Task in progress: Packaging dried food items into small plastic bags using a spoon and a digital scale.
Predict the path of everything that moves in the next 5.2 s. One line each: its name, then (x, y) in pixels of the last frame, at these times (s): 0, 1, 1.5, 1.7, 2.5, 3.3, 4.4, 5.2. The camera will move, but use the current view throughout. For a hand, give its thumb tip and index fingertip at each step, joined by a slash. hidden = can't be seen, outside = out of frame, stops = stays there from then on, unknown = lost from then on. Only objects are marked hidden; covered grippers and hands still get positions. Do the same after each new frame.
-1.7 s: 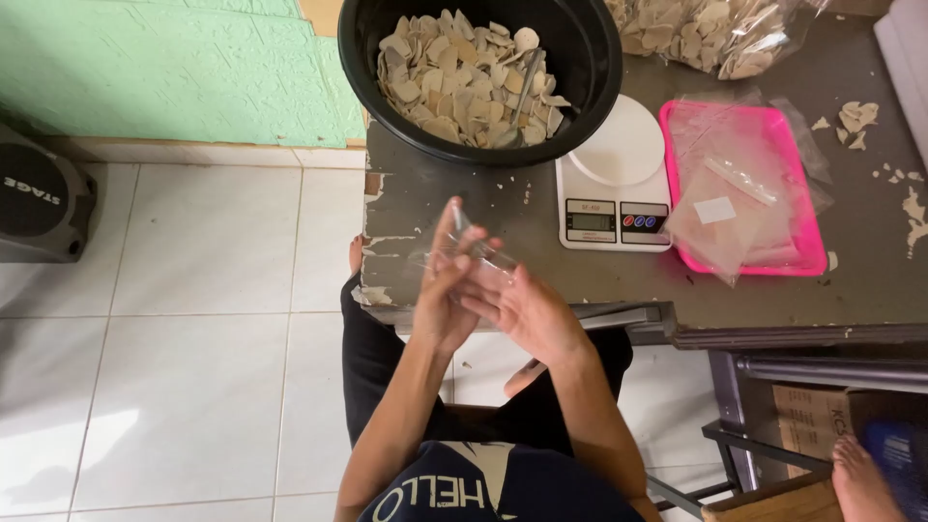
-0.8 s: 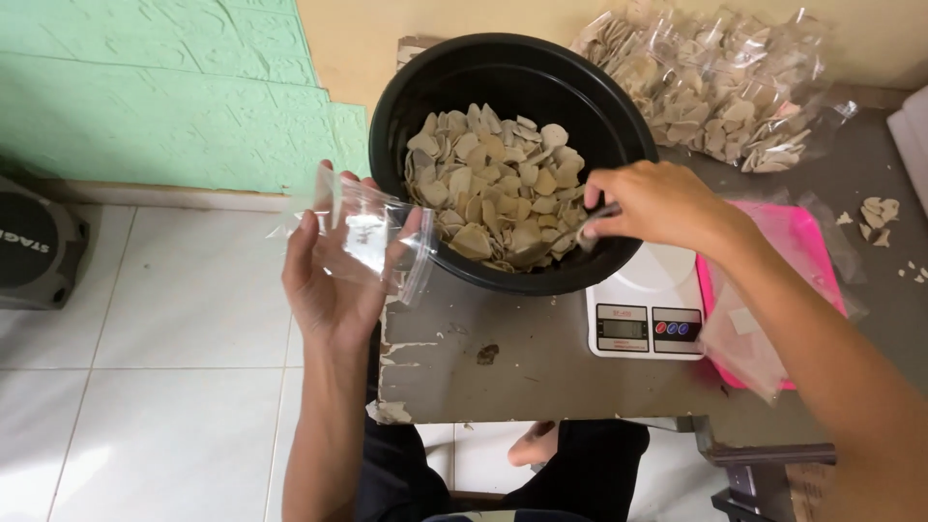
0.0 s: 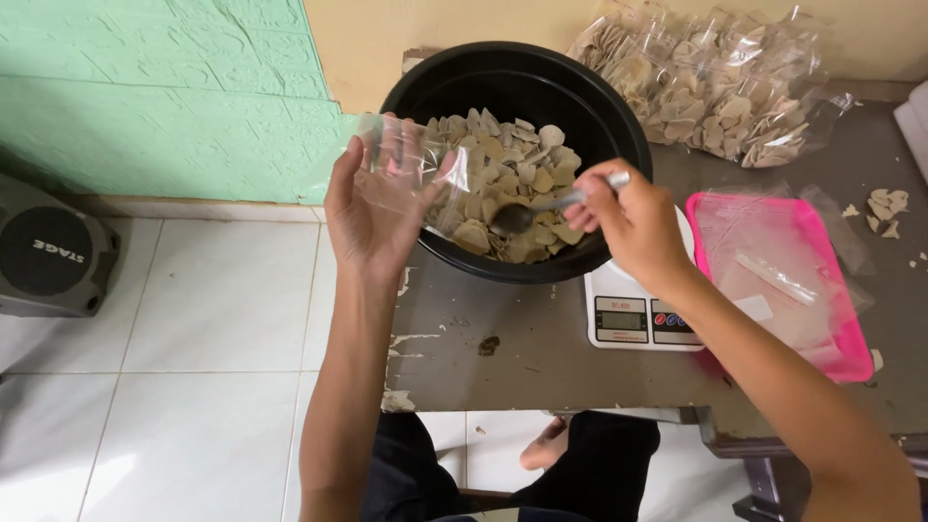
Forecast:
small clear plastic bag: (406, 164) (404, 149) (477, 176) (428, 163) (384, 174) (377, 164) (479, 170) (417, 171)
metal spoon: (554, 202) (562, 165) (595, 147) (635, 151) (500, 189) (513, 182) (589, 139) (547, 171)
left hand: (352, 143)/(369, 130) (360, 123)/(380, 109) (453, 145)/(469, 138) (382, 141)/(409, 124) (325, 154)/(334, 168) (325, 144)/(338, 143) (456, 148)/(472, 139) (375, 141)/(401, 129)
right hand: (590, 182)/(579, 189) (635, 133)/(609, 148) (639, 110)/(608, 122) (730, 136)/(683, 133) (524, 182)/(512, 179) (541, 149)/(524, 167) (617, 114)/(594, 123) (548, 151)/(537, 166)

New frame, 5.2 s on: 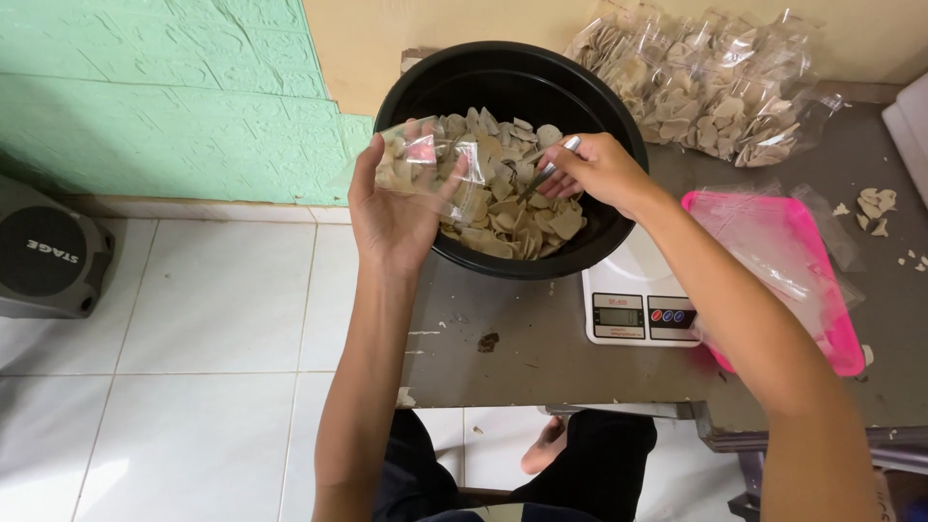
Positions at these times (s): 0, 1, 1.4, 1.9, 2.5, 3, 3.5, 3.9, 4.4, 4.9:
small clear plastic bag: (420, 168) (404, 161) (407, 158) (501, 174) (434, 166) (401, 168) (412, 168) (408, 166) (397, 160) (468, 167)
metal spoon: (547, 170) (534, 170) (560, 146) (602, 121) (531, 152) (545, 122) (517, 150) (509, 158) (522, 140) (579, 118)
left hand: (381, 138)/(405, 126) (355, 135)/(379, 117) (355, 134)/(387, 116) (480, 149)/(495, 148) (392, 140)/(403, 132) (355, 137)/(371, 125) (373, 139)/(387, 124) (363, 138)/(379, 126) (349, 130)/(367, 120) (440, 136)/(453, 131)
right hand: (548, 150)/(537, 165) (551, 140)/(536, 156) (602, 112)/(581, 128) (637, 82)/(607, 104) (541, 128)/(533, 141) (581, 96)/(564, 109) (519, 135)/(502, 150) (526, 131)/(509, 149) (567, 104)/(545, 120) (617, 74)/(591, 97)

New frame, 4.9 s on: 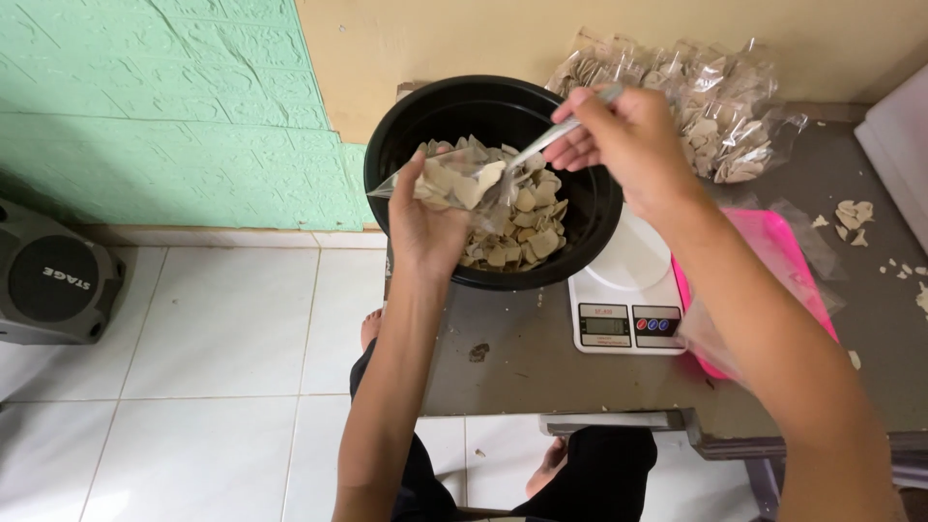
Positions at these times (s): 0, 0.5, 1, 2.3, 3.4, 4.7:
small clear plastic bag: (452, 184) (433, 190) (424, 195) (436, 177) (433, 195) (414, 194)
metal spoon: (548, 138) (536, 165) (509, 182) (567, 139) (539, 188) (562, 144)
left hand: (426, 156)/(438, 152) (395, 164)/(416, 155) (386, 168)/(398, 160) (408, 152)/(426, 146) (375, 174)/(418, 160) (360, 173)/(401, 154)
right hand: (578, 99)/(558, 120) (565, 132)/(550, 146) (513, 166)/(504, 177) (622, 92)/(599, 115) (553, 175)/(546, 181) (613, 104)/(595, 122)

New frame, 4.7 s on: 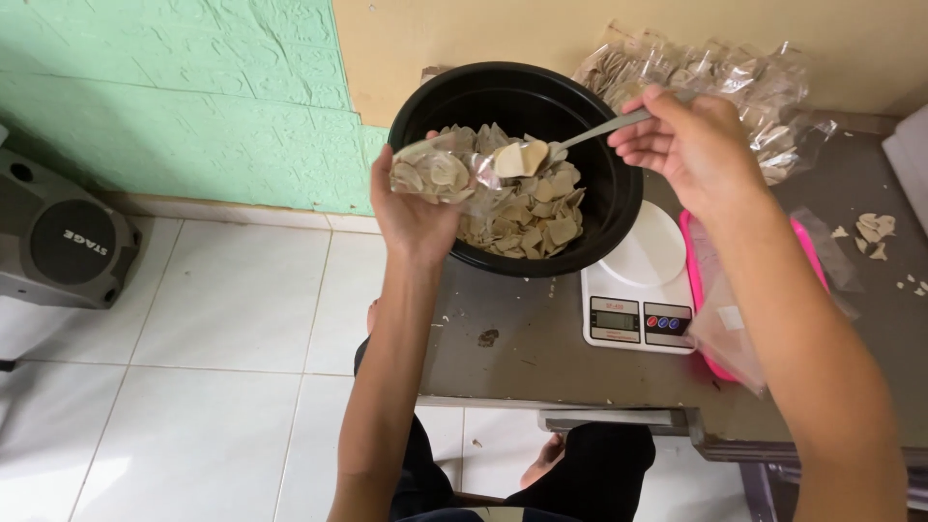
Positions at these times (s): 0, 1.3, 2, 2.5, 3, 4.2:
small clear plastic bag: (439, 174) (541, 163) (547, 167) (605, 196) (711, 203) (641, 244)
metal spoon: (592, 132) hidden hidden hidden (609, 207) (609, 207)
left hand: (388, 149)/(429, 134) (477, 159)/(531, 146) (505, 185)/(526, 166) (557, 194)/(559, 184) (553, 193)/(548, 167) (519, 196)/(531, 169)
right hand: (645, 95)/(625, 112) (565, 168)/(560, 161) (572, 177)/(573, 171) (645, 180)/(623, 174) (755, 183)/(743, 179) (775, 308)/(786, 289)

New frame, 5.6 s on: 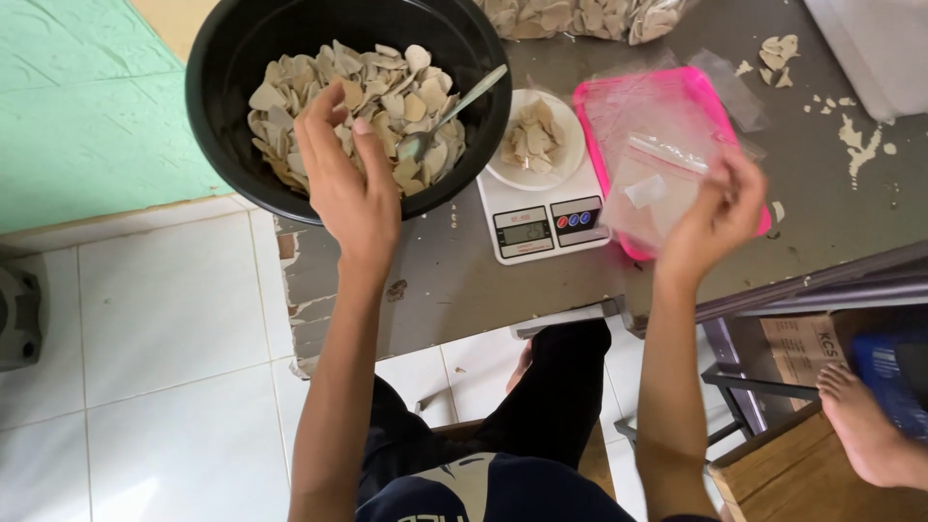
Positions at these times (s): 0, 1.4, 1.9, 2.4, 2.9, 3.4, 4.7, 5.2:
small clear plastic bag: (532, 136) (532, 136) (532, 136) (532, 136) (523, 146) (531, 122) (547, 128) (554, 119)
metal spoon: (454, 110) (403, 88) (380, 90) (619, 19) (654, 72) (629, 55) (669, 88) (648, 64)
left hand: (354, 123)/(340, 85) (178, 135)/(185, 98) (175, 139)/(181, 96) outside (528, 70)/(525, 66) (537, 61)/(535, 65) (568, 67)/(569, 69) (550, 56)/(555, 63)
right hand: (724, 167)/(724, 153) (401, 64)/(400, 76) (406, 41)/(412, 49) outside (718, 34)/(711, 47) (674, 22)/(662, 36) (748, 66)/(741, 76) (722, 43)/(709, 49)

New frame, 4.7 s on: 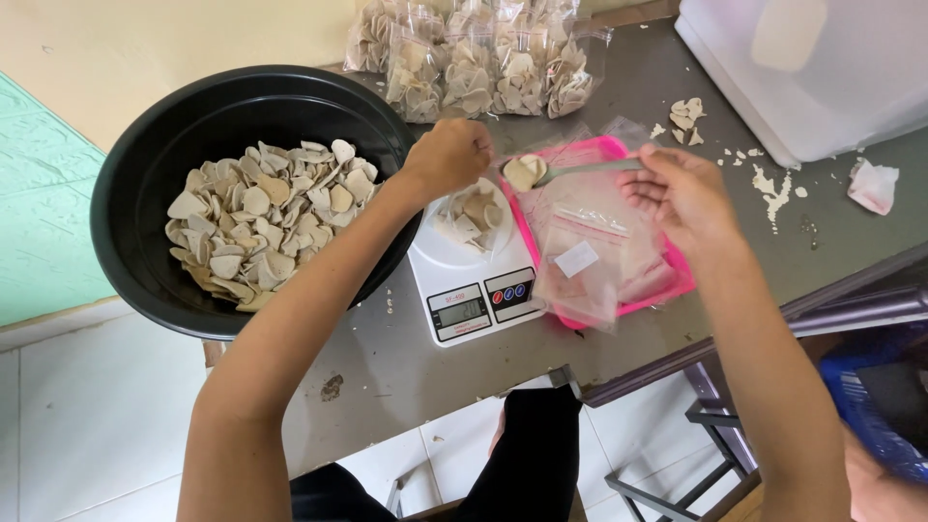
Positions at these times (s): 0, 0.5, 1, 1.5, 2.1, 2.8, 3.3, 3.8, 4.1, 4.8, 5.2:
small clear plastic bag: (473, 212) (476, 205) (463, 210) (489, 211) (484, 214) (454, 233) (454, 233) (454, 233) (454, 233) (486, 227) (500, 284)
metal spoon: (580, 168) (554, 152) (534, 163) (530, 163) (572, 132) (378, 196) (367, 216) stops
left hand: (486, 154)/(490, 155) (467, 147)/(473, 152) (460, 155)/(464, 157) (466, 156)/(470, 170) (448, 158)/(457, 171) (186, 216)/(201, 204) (207, 239)/(215, 227) (192, 234)/(207, 227) (197, 238)/(211, 233) (257, 259)/(231, 219) (507, 344)/(439, 247)
right hand: (645, 147)/(642, 155) (616, 132)/(607, 136) (576, 142)/(566, 147) (565, 120)/(548, 135) (632, 83)/(607, 99) (383, 158)/(381, 169) (458, 198)/(460, 205) (642, 311)/(623, 316) (546, 191)/(541, 211) (540, 167)/(532, 167) (588, 207)/(581, 208)

